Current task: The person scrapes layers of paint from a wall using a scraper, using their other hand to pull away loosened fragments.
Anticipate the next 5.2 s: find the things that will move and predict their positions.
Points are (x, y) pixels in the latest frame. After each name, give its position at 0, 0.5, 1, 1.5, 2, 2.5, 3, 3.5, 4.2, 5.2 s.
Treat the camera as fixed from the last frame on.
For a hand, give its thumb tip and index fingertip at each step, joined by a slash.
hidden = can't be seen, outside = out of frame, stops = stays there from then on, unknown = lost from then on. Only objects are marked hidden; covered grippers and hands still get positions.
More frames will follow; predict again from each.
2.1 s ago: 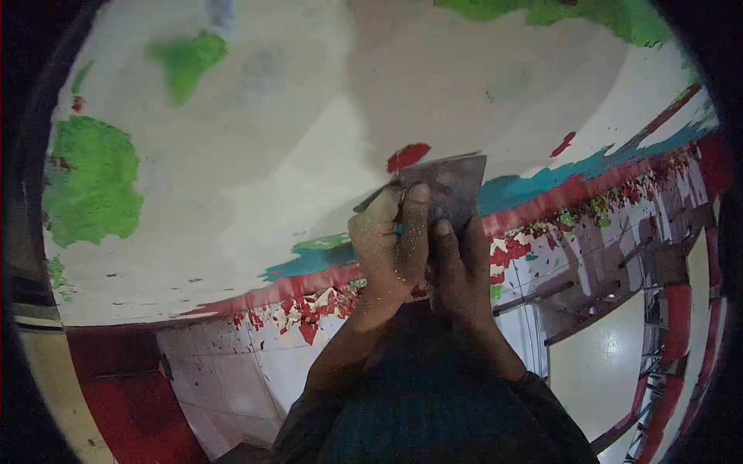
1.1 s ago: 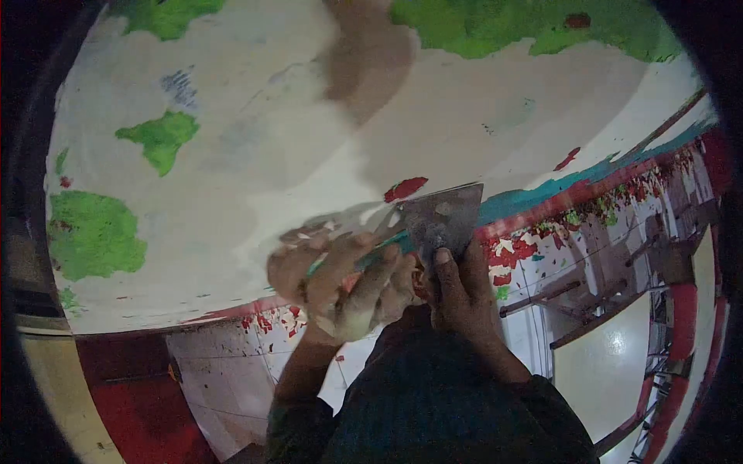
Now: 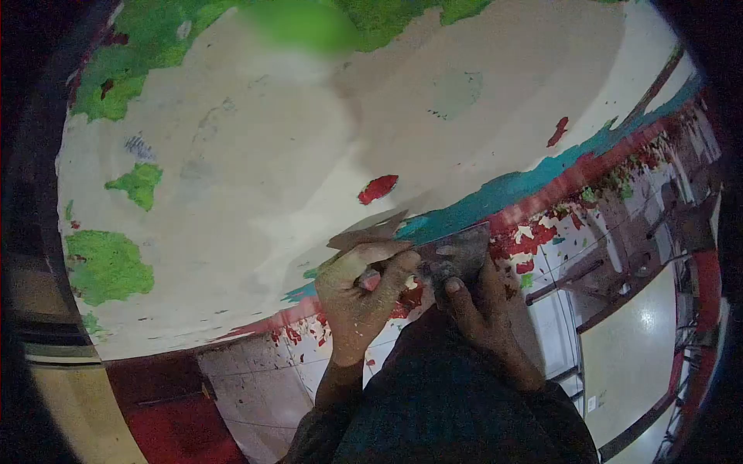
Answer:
wide metal paint scraper: (452, 261) (433, 247) (426, 227) stops
left hand: (400, 253)/(395, 249) (387, 240)/(402, 238) (397, 225)/(407, 222) (395, 223)/(405, 220) (399, 262)/(378, 236) (400, 242)/(385, 198) (401, 245)/(384, 205) (396, 254)/(364, 214) (395, 246)/(380, 206) (368, 229)/(365, 218)
right hand: (451, 279)/(450, 252) (440, 272)/(435, 244) (429, 250)/(430, 225) (429, 251)/(428, 226) (431, 246)/(426, 227) (416, 246)/(415, 215) (414, 249)/(411, 218) (421, 248)/(419, 220) (413, 246)/(409, 218) (426, 248)/(426, 221)

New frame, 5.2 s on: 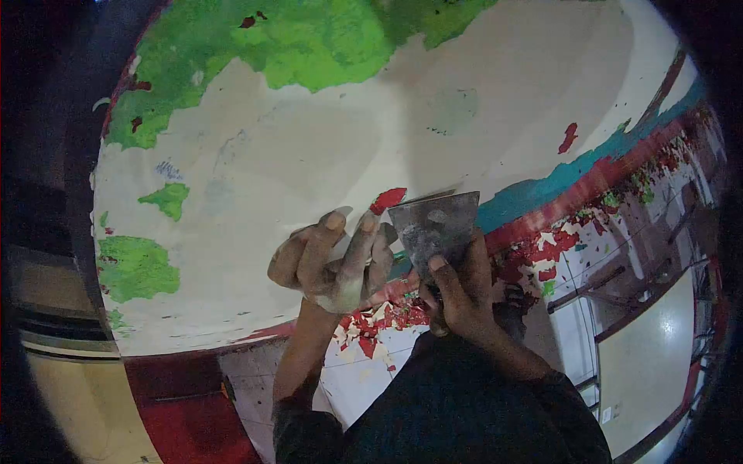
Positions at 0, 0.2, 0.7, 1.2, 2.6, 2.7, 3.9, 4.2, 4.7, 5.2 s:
wide metal paint scraper: (435, 234) (434, 233) (428, 233) (433, 242) (424, 240) (425, 238) (432, 246) (432, 236) (423, 237) (415, 243)
left hand: (381, 237)/(377, 227) (383, 233)/(382, 213) (396, 232)/(389, 210) (391, 247)/(385, 231) (379, 232)/(379, 217) (380, 239)/(379, 222) (385, 243)/(386, 242) (382, 236)/(381, 241) (368, 215)/(375, 208) (376, 218)/(388, 208)
right hand: (438, 256)/(439, 229) (432, 255)/(435, 230) (425, 255)/(427, 228) (428, 261)/(429, 232) (420, 263)/(421, 235) (419, 262)/(419, 231) (423, 265)/(430, 235) (429, 256)/(434, 227) (425, 259)/(423, 233) (411, 267)/(411, 239)

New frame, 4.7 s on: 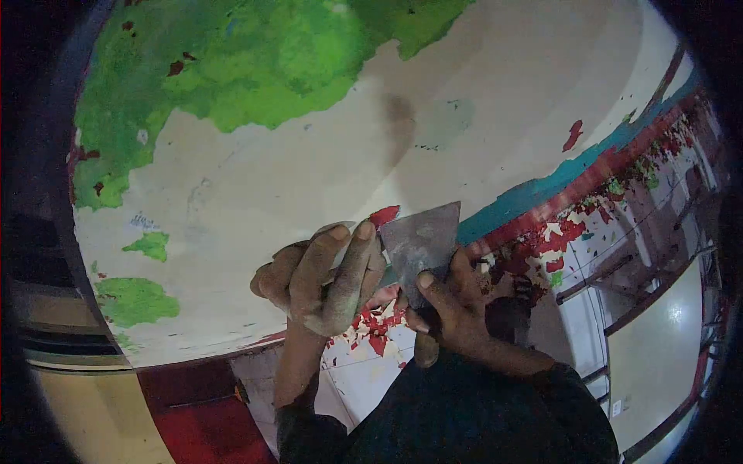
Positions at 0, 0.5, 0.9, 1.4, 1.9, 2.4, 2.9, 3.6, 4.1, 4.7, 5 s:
wide metal paint scraper: (421, 249) (414, 256) (418, 253) (422, 252) (422, 252) (417, 251) (411, 257) (414, 255) (447, 261) (436, 248) (433, 248)
left hand: (361, 233)/(367, 228) (371, 236)/(381, 226) (380, 254)/(379, 229) (388, 245)/(385, 231) (376, 245)/(382, 235) (371, 249)/(370, 229) (365, 246)/(374, 230) (372, 245)/(387, 226) (395, 249)/(403, 252) (370, 247)/(367, 249) (359, 250)/(359, 246)
right hand: (424, 273)/(422, 244) (410, 282)/(411, 250) (409, 277)/(417, 237) (409, 277)/(421, 233) (413, 272)/(419, 238) (415, 275)/(415, 243) (409, 284)/(409, 252) (410, 279)/(411, 244) (432, 280)/(439, 239) (433, 271)/(432, 240) (429, 270)/(430, 240)

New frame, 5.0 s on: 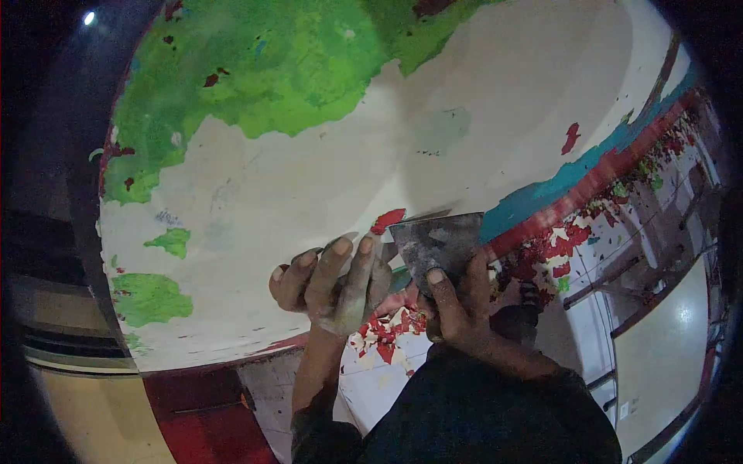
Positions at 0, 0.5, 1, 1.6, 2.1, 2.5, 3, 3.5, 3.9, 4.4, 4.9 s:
wide metal paint scraper: (439, 249) (441, 248) (437, 248) (441, 253) (443, 247) (454, 241) (444, 254) (464, 253) (488, 246) (515, 231) (542, 231)
left hand: (368, 252)/(368, 248) (379, 254)/(377, 241) (386, 251)/(385, 236) (400, 270)/(381, 249) (389, 263)/(379, 243) (395, 259)/(383, 240) (365, 257)/(376, 252) (372, 249)/(369, 265) (383, 237)/(372, 237) (387, 237)/(382, 239) (377, 232)/(367, 247)
right hand: (435, 271)/(436, 243) (437, 268)/(443, 240) (431, 267)/(434, 237) (431, 272)/(430, 245) (435, 261)/(435, 244) (443, 258)/(447, 234) (434, 270)/(433, 247) (463, 264)/(461, 250) (485, 263)/(489, 235) (509, 256)/(509, 232) (532, 252)/(541, 211)

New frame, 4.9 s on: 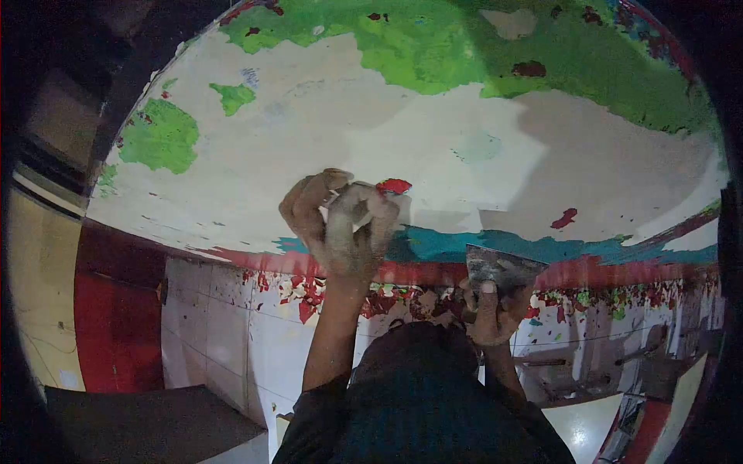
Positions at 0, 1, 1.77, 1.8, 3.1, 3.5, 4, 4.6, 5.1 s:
wide metal paint scraper: (500, 273) (453, 215) (451, 215) (450, 214) (446, 219) (441, 220) (448, 221) (439, 224) (438, 225)
left hand: (378, 191)/(364, 197) (428, 236)/(365, 200) (412, 236)/(361, 203) (411, 236)/(362, 202) (397, 238)/(361, 203) (406, 232)/(380, 196) (388, 236)/(382, 216) (390, 229)/(385, 194) (388, 232)/(377, 195)
right hand: (483, 283)/(509, 257) (448, 245)/(459, 220) (440, 236)/(462, 218) (441, 235)/(462, 217) (432, 239)/(456, 225) (431, 236)/(449, 220) (432, 240)/(451, 220) (426, 242)/(445, 221) (420, 240)/(437, 218)

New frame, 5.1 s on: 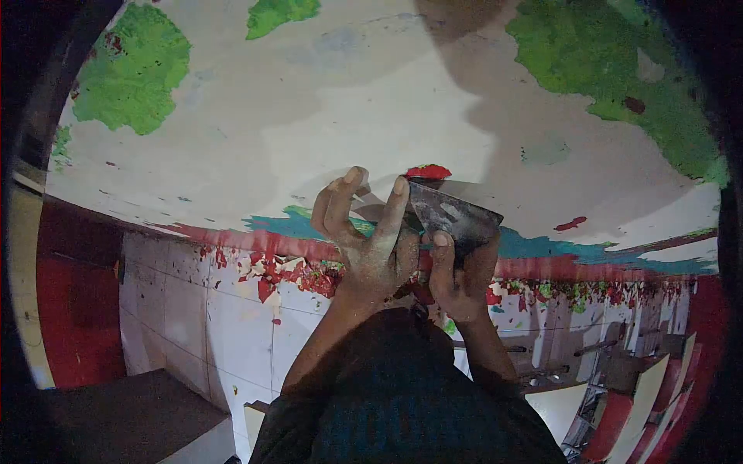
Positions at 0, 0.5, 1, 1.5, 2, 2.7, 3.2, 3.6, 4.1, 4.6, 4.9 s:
wide metal paint scraper: (456, 219) (461, 220) (459, 218) (473, 222) (471, 236) (471, 211) (463, 203) (473, 208) (463, 208) (454, 215) (441, 216)
left hand: (403, 223)/(401, 180) (398, 218)/(399, 182) (398, 223)/(406, 184) (391, 220)/(392, 189) (403, 188)/(393, 178) (435, 204)/(359, 172) (442, 198)/(341, 159) (408, 194)/(362, 169) (405, 187)/(368, 166) (400, 198)/(395, 179) (390, 191)/(399, 185)
right hand: (437, 234)/(454, 211) (444, 236)/(467, 214) (441, 233)/(457, 219) (455, 234)/(470, 214) (454, 247)/(472, 226) (463, 231)/(481, 209) (473, 225)/(482, 202) (471, 235)/(485, 210) (452, 227)/(470, 203) (442, 231)/(455, 222) (428, 233)/(438, 214)

